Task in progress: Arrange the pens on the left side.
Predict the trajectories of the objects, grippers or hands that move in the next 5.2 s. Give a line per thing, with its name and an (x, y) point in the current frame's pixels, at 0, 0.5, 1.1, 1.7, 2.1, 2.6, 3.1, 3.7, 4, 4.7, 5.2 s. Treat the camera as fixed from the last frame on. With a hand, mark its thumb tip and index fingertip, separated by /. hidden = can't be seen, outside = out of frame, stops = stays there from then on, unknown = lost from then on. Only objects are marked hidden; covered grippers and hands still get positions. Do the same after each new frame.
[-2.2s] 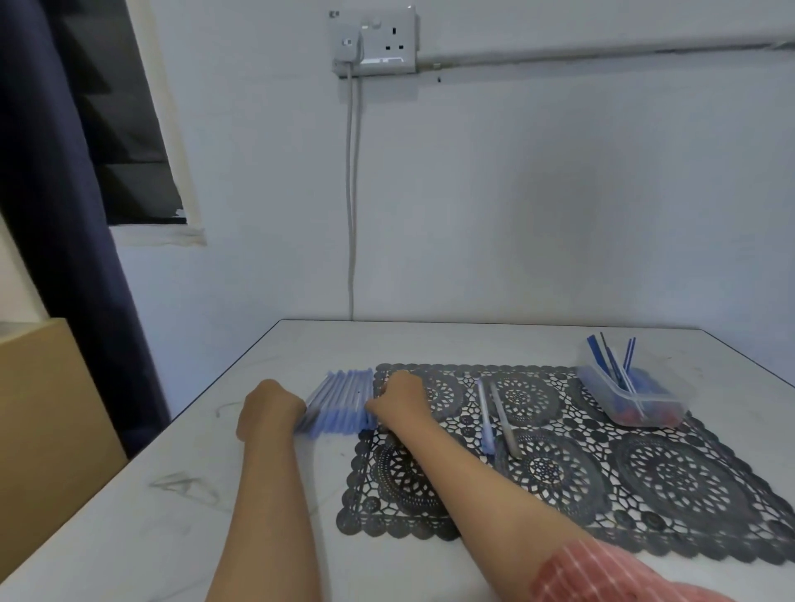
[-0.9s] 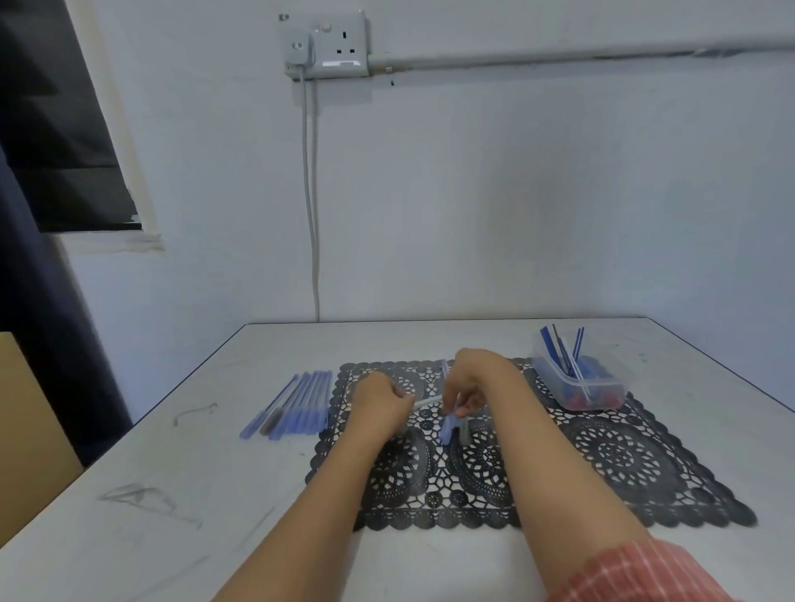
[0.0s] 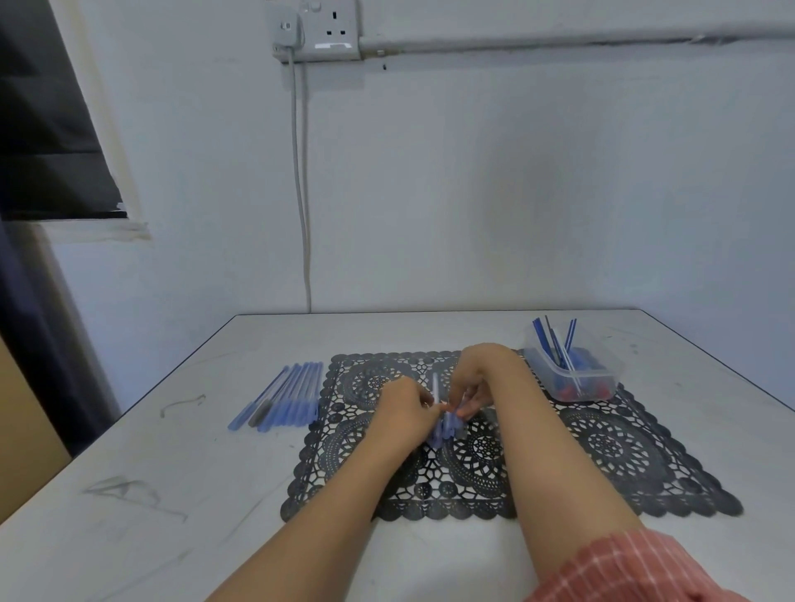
blue capped pen: (258, 398) (258, 398) (258, 398) (258, 398) (260, 389) (284, 342) (379, 376) (410, 405) (417, 408) stops
blue capped pen: (314, 393) (314, 393) (314, 393) (314, 393) (320, 385) (341, 382) (464, 362) (475, 403) (465, 406) stops
left hand: (442, 399)/(435, 401) (437, 395)/(435, 394) (405, 375)/(402, 374) (250, 408)/(241, 402) (247, 408)/(245, 402) (283, 362)/(284, 348) (387, 380)/(386, 380) (418, 412)/(412, 424) (413, 405)/(413, 407) (267, 391)/(270, 393) (250, 406)/(244, 401)
right hand: (450, 409)/(461, 405) (448, 412)/(456, 414) (438, 382)/(450, 382) (315, 404)/(308, 391) (321, 406)/(325, 410) (370, 374)/(356, 359) (484, 359)/(479, 357) (468, 408)/(482, 404) (477, 398)/(479, 407) (371, 385)/(369, 390) (309, 390)/(310, 401)

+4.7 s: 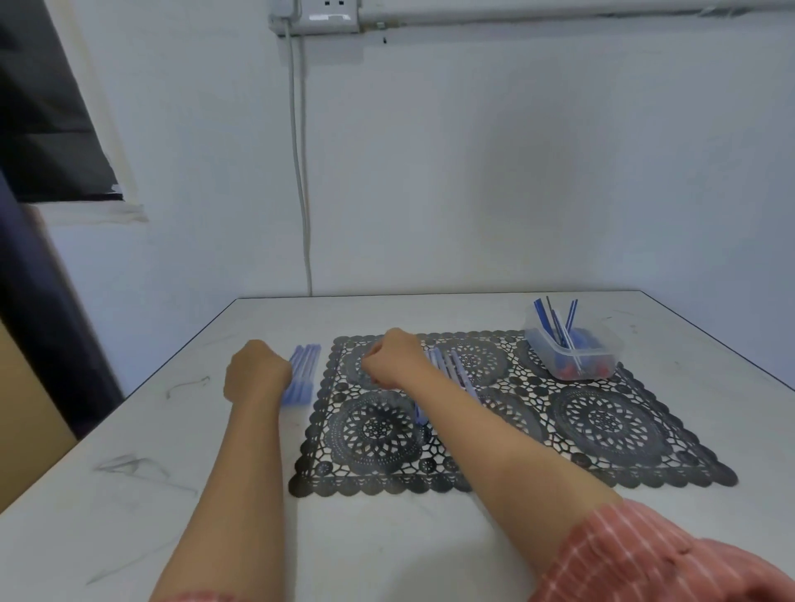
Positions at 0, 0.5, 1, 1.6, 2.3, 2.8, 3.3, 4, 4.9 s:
grey capped pen: hidden hidden (272, 368) (261, 347) (392, 375) (411, 381) (399, 387) (392, 385) (392, 385)
blue capped pen: (311, 375) (308, 360) (313, 371) (322, 356) (487, 374) (481, 384) stops
blue capped pen: (282, 379) (282, 379) (282, 379) (282, 379) (282, 379) (282, 379) (282, 379) (282, 376) (293, 337)
blue capped pen: (302, 375) (302, 375) (302, 375) (302, 375) (302, 375) (302, 375) (302, 375) (300, 372) (338, 340)
left hand: (270, 370)/(273, 373) (253, 386)/(247, 381) (239, 387)/(242, 383) (256, 373)/(252, 381) (405, 397)/(390, 388) (424, 405)/(410, 390) (398, 375)/(385, 378) (258, 392)/(254, 389) (283, 359)/(290, 354)
right hand: (373, 364)/(370, 369) (311, 369)/(312, 380) (327, 370)/(320, 372) (331, 379)/(331, 381) (484, 379)/(487, 376) (482, 392)/(482, 386) (453, 361)/(439, 346) (304, 370)/(304, 369) (336, 360)/(336, 357)

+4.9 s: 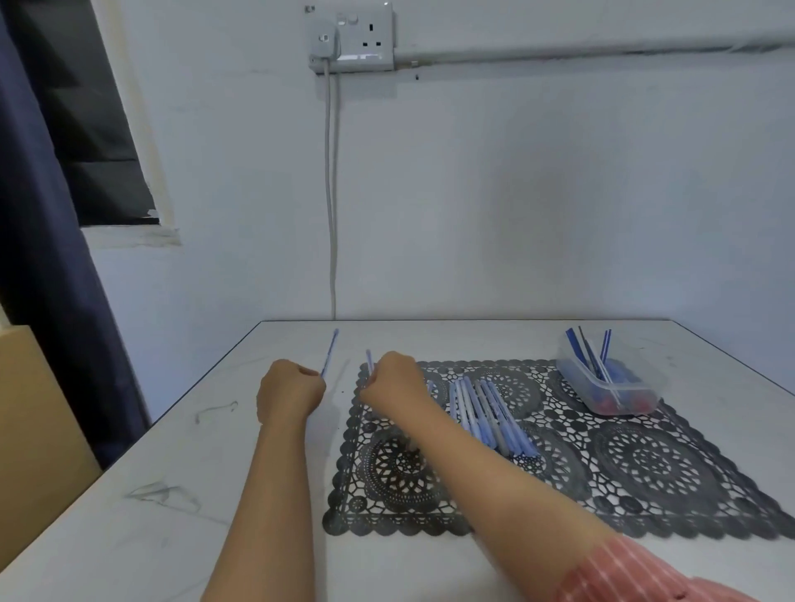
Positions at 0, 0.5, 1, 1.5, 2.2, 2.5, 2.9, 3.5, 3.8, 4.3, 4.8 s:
blue capped pen: (325, 364) (404, 415) (415, 415) (423, 418) stops
blue capped pen: (370, 367) (432, 405) (435, 413) (444, 416) stops
blue capped pen: (321, 406) (321, 406) (321, 406) (331, 399) (344, 390) (398, 409) (411, 421) hidden hidden hidden (413, 415)
left hand: (316, 386)/(323, 381) (388, 415)/(395, 411) (417, 432)/(409, 424) (345, 383)/(351, 384) (337, 404)/(326, 408) (388, 420)/(381, 413) (416, 427)/(401, 423) (470, 469)/(459, 398) (479, 455)/(464, 394) (477, 454)/(463, 395) (426, 381)/(414, 358)
right hand: (370, 389)/(369, 386) (435, 413)/(434, 414) (438, 408)/(442, 416) (504, 373)/(476, 364) (514, 392)/(516, 372) (513, 393)/(515, 374) (514, 393)/(515, 374) (472, 434)/(466, 374) (473, 455)/(465, 387) (480, 421)/(464, 384) (524, 357)/(524, 335)

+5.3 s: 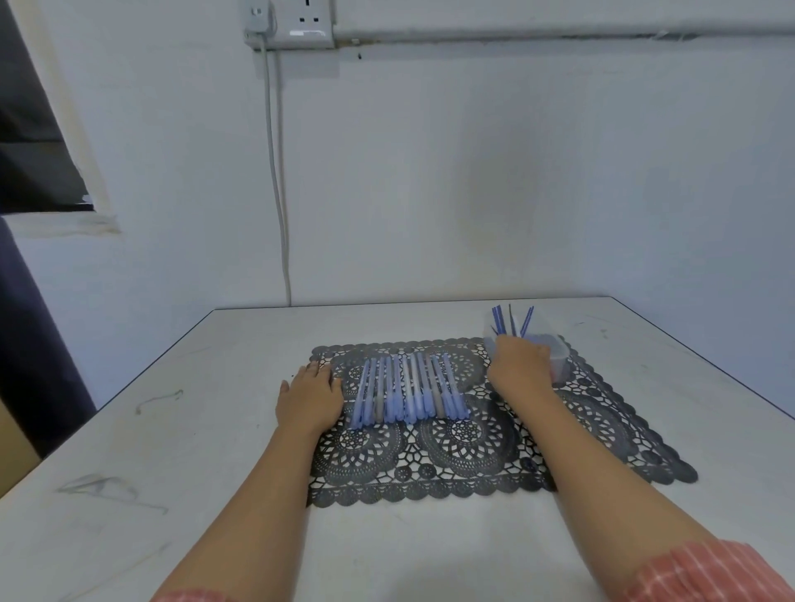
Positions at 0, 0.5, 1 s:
clear plastic stationery container: (527, 351) (486, 353) (487, 359)
left hand: (335, 374)/(324, 358) (335, 373)/(324, 356) (241, 329)/(248, 329)
right hand: (504, 357)/(498, 348) (463, 362)/(446, 332) (479, 305)/(469, 287)

